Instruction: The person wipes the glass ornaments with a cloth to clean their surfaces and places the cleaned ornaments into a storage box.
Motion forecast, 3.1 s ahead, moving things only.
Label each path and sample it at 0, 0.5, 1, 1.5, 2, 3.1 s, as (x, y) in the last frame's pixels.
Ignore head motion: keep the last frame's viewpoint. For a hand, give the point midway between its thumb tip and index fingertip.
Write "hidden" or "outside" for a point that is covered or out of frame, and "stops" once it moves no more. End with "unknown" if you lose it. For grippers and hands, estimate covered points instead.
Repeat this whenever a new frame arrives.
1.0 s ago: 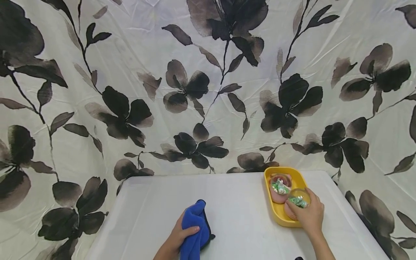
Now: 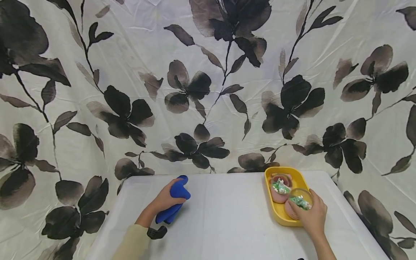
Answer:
blue cleaning cloth: (175, 199) (188, 199) (188, 201) (186, 200) (180, 199) hidden
left hand: (179, 187) (190, 191) (197, 195) (199, 200) (186, 200) unknown

